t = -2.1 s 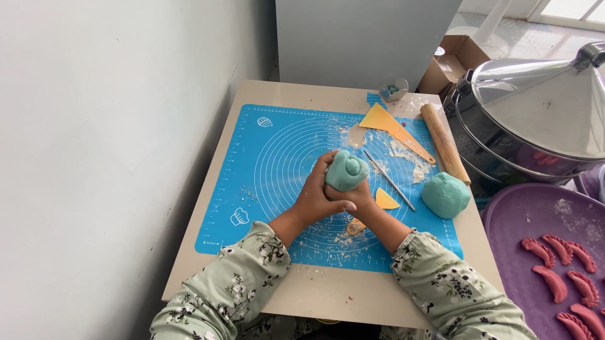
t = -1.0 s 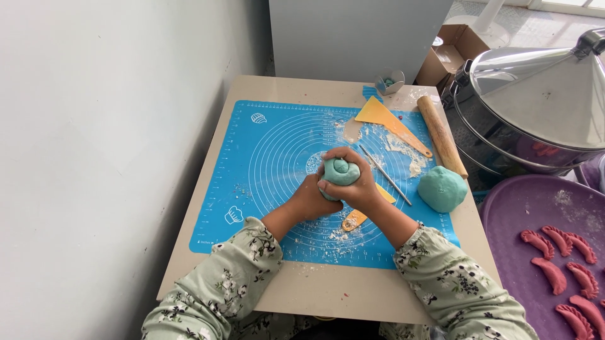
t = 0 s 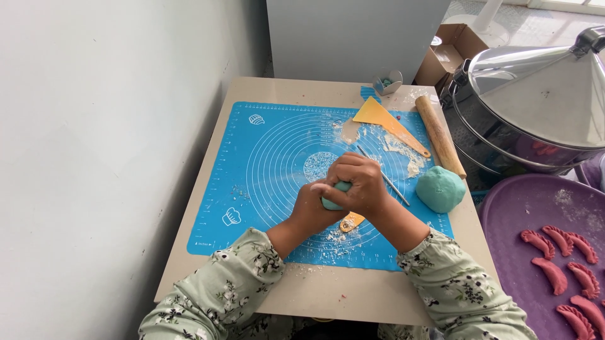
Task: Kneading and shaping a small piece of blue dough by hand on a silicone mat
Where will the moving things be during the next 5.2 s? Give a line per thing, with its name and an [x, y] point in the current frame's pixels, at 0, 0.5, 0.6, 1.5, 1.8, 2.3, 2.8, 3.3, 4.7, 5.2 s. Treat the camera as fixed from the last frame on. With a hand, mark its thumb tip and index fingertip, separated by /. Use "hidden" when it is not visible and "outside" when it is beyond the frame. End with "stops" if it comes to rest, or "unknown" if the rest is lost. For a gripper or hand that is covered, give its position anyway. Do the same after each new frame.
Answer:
blue-green dough piece: [337, 194] [366, 164] [366, 165] [316, 162] [329, 172] [332, 175] [325, 174] [326, 177] [325, 173] [324, 186]
left hand: [350, 203]/[341, 188] [337, 185]/[329, 183] [326, 174]/[343, 201] [328, 171]/[322, 151] [346, 200]/[326, 149] [350, 215]/[335, 150] [337, 181]/[331, 155] [329, 181]/[333, 160] [340, 186]/[319, 147] [301, 156]/[312, 174]
right hand: [311, 185]/[327, 187] [366, 145]/[386, 169] [352, 161]/[372, 180] [313, 210]/[311, 188] [343, 215]/[338, 142] [358, 161]/[343, 129] [333, 174]/[324, 142] [317, 176]/[317, 144] [313, 184]/[326, 154] [311, 182]/[320, 173]

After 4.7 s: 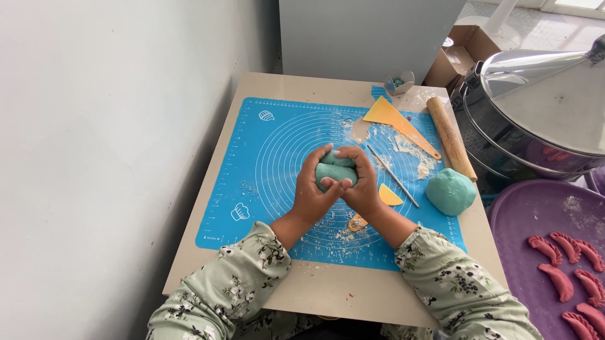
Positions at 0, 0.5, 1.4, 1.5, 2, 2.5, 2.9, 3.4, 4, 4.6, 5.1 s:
blue-green dough piece: [336, 172] [333, 185] [329, 189] [331, 190] [334, 189] [341, 196] [337, 202] [329, 200] [342, 190] [339, 185] [332, 184]
left hand: [351, 185]/[330, 146] [311, 155]/[321, 173] [324, 164]/[328, 173] [325, 165]/[329, 175] [333, 181]/[337, 163] [344, 221]/[352, 157] [334, 187]/[347, 191] [312, 168]/[340, 171] [337, 205]/[339, 157] [363, 202]/[350, 159] [355, 183]/[342, 177]
right hand: [322, 182]/[337, 153] [320, 181]/[330, 172] [343, 164]/[330, 174] [340, 165]/[332, 176] [346, 175]/[337, 170] [369, 200]/[367, 135] [367, 194]/[363, 137] [342, 193]/[316, 156] [348, 181]/[338, 181] [371, 175]/[358, 142] [369, 174]/[342, 150]

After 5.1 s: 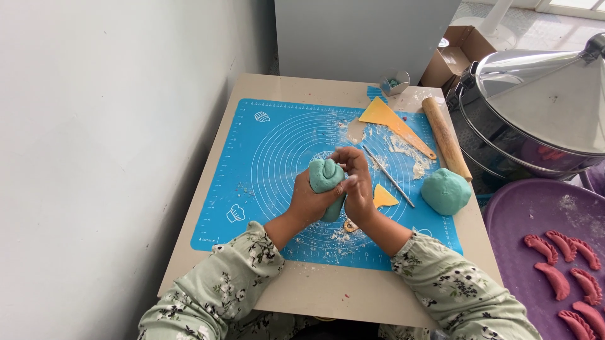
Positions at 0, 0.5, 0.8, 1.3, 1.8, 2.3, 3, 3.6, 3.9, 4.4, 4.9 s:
blue-green dough piece: [327, 184] [339, 178] [344, 184] [345, 186] [348, 191] [333, 183] [339, 172] [349, 168] [346, 166] [343, 179] [342, 176]
left hand: [351, 183]/[338, 177] [360, 203]/[333, 155] [359, 202]/[345, 165] [357, 208]/[358, 184] [361, 221]/[360, 189] [349, 203]/[352, 189] [360, 210]/[353, 178] [368, 213]/[357, 174] [352, 189]/[346, 181] [345, 190]/[335, 165] [340, 186]/[333, 166]
right hand: [364, 174]/[337, 150] [320, 180]/[321, 166] [326, 179]/[332, 172] [329, 183]/[334, 178] [328, 190]/[335, 184] [362, 190]/[321, 141] [319, 190]/[326, 155] [331, 174]/[345, 135] [366, 141]/[368, 122] [349, 150]/[348, 144] [370, 163]/[370, 163]

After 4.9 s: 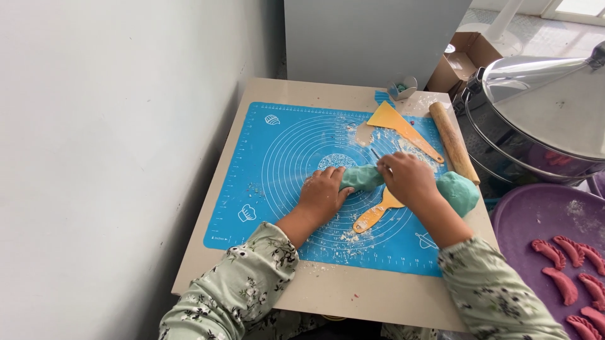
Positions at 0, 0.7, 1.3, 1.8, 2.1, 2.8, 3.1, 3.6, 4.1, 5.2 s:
blue-green dough piece: [352, 178] [351, 182] [351, 183] [341, 184] [341, 186] [339, 187] [344, 185] [341, 182] stops
small orange plastic scraper: [381, 208] [382, 216] [402, 198] [360, 168] [354, 169] [356, 169] [357, 168] [358, 168] [364, 165] [367, 170]
left hand: [349, 188]/[342, 169] [343, 198]/[340, 168] [342, 203]/[341, 170] [343, 202]/[341, 169] [343, 202]/[341, 171] [348, 201]/[337, 173] [354, 200]/[335, 176] [352, 193]/[337, 173] stops
right hand: [379, 166]/[379, 166] [380, 220]/[369, 214] [389, 206]/[392, 202] [395, 148]/[376, 169] [381, 142]/[367, 165] [350, 145]/[347, 169] [355, 138]/[352, 162] [379, 129]/[371, 153] [395, 130]/[383, 153] [362, 145]/[356, 172]

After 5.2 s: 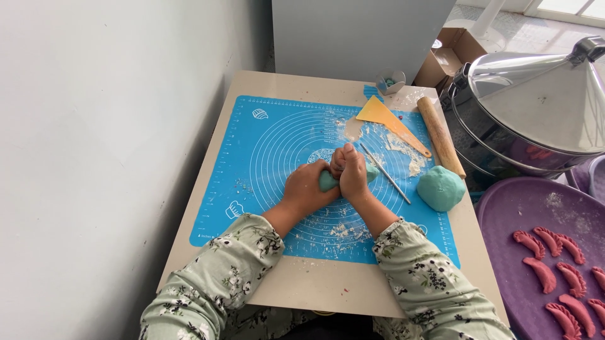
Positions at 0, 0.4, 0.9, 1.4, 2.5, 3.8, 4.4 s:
blue-green dough piece: [327, 179] [314, 170] [302, 167] [304, 170] [305, 172] [346, 144] [377, 134]
blue-green dough chunk: [369, 171] [369, 171] [369, 171] [341, 171] [376, 150] stops
small orange plastic scraper: [355, 165] [357, 167] [342, 196] [374, 208] stops
left hand: [341, 189]/[330, 174] [325, 167]/[326, 162] [309, 153]/[308, 154] [305, 151]/[307, 156] [291, 145]/[307, 154] [332, 171]/[318, 132] [325, 173]/[302, 149]
right hand: [350, 140]/[344, 166] [376, 118]/[365, 147] [325, 212]/[337, 203] [337, 195]/[338, 163] [308, 184]/[308, 159] [337, 139]/[344, 122] [384, 116]/[380, 121]

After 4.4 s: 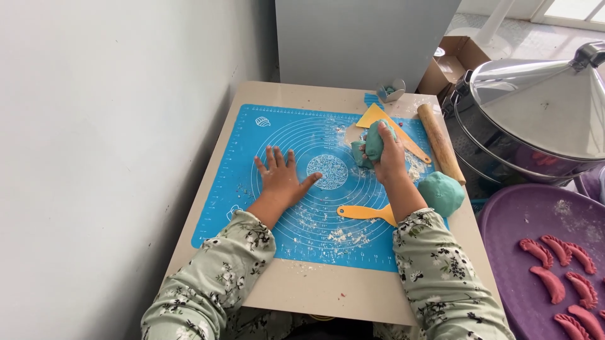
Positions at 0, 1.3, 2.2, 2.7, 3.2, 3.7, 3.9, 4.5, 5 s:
blue-green dough piece: [376, 141] [371, 143] [313, 191] [324, 193] [295, 173] [303, 186] [298, 186] [300, 180] [307, 172]
left hand: [325, 178]/[303, 155] [309, 161]/[289, 140] [312, 162]/[320, 183] [345, 185]/[337, 168] [301, 159]/[305, 169] [324, 167]/[320, 177] [303, 152]/[305, 181] [289, 162]/[300, 151] [327, 180]/[320, 147]
right hand: [383, 122]/[380, 127] [391, 124]/[375, 126] [327, 190]/[330, 144] [352, 168]/[338, 141] [313, 186]/[318, 150] [326, 177]/[310, 163] [316, 192]/[307, 161] [297, 194]/[310, 157] [317, 191]/[322, 155]

